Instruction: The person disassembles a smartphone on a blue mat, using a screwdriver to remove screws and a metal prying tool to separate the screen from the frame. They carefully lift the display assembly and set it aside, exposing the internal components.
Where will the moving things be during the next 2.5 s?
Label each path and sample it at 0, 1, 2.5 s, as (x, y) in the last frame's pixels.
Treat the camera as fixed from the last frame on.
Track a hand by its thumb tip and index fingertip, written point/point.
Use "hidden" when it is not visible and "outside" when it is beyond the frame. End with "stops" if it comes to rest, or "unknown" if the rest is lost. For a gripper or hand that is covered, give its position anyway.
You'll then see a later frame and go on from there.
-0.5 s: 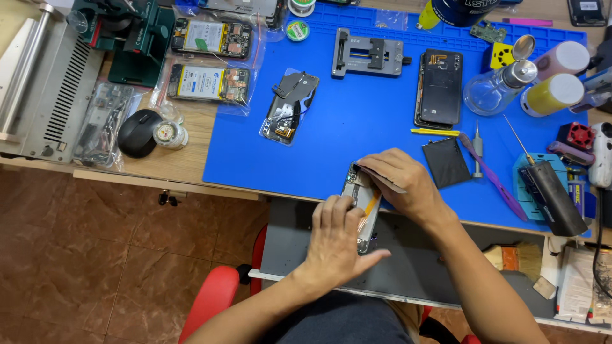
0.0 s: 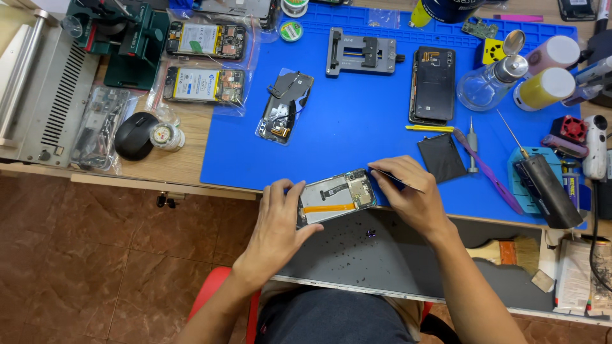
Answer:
opened smartphone frame with orange ribbon cable: (335, 197) (349, 161) (347, 159)
flat metal prying tool: (399, 181) (425, 196) (405, 203)
left hand: (320, 228)/(303, 184) (369, 186)/(352, 136) (364, 197)/(350, 135)
right hand: (374, 171)/(368, 167) (398, 183)/(396, 177) (381, 188)/(378, 175)

